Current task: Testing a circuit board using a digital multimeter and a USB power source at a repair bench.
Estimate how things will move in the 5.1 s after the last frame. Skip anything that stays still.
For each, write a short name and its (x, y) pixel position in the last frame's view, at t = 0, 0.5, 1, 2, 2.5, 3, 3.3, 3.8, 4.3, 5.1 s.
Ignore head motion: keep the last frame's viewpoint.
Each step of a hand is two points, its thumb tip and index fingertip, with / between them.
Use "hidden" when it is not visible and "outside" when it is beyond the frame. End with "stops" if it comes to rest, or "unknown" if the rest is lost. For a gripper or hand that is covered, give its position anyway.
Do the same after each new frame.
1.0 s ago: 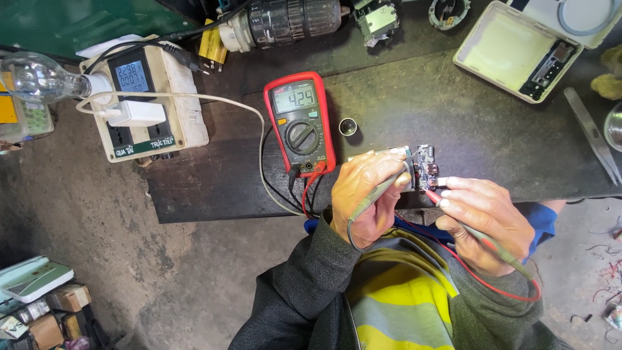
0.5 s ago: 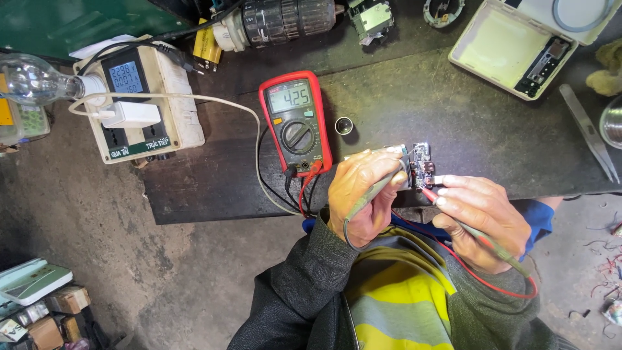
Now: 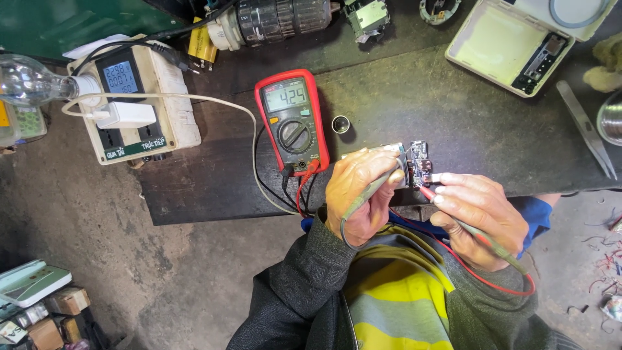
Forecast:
left hand: (393, 178)/(398, 163) (404, 176)/(398, 160) (405, 176)/(398, 161) (406, 175)/(399, 160) (393, 178)/(396, 164) stops
right hand: (434, 219)/(439, 201) (421, 214)/(429, 200) (424, 215)/(431, 200) (423, 216)/(431, 201) (435, 219)/(439, 200) stops

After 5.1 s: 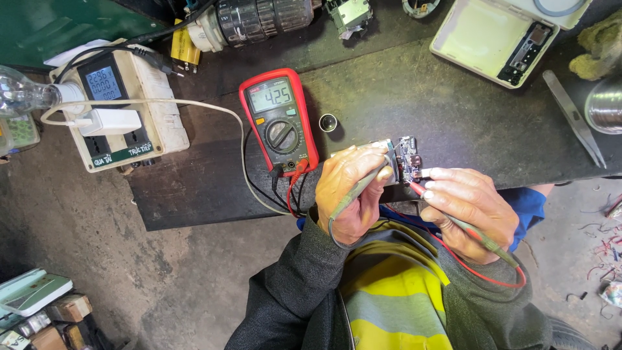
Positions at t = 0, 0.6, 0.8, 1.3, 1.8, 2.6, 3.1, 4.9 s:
red multimeter probe: (459, 224) (459, 224) (459, 224) (459, 225) (458, 225) (460, 223) (460, 223) (458, 272)
black multimeter probe: (360, 188) (360, 187) (359, 187) (360, 188) (359, 188) (359, 188) (360, 187) (421, 297)
left hand: (383, 175)/(385, 160) (381, 175)/(385, 160) (383, 175)/(385, 160) (382, 175)/(386, 161) (382, 175)/(385, 161) (394, 172)/(387, 157) (394, 172)/(388, 157) (430, 294)/(442, 296)
right hand: (427, 215)/(430, 197) (427, 214)/(430, 196) (427, 214)/(430, 195) (427, 214)/(430, 196) (425, 214)/(430, 197) (414, 212)/(421, 197) (415, 213)/(421, 197) (455, 292)/(436, 253)

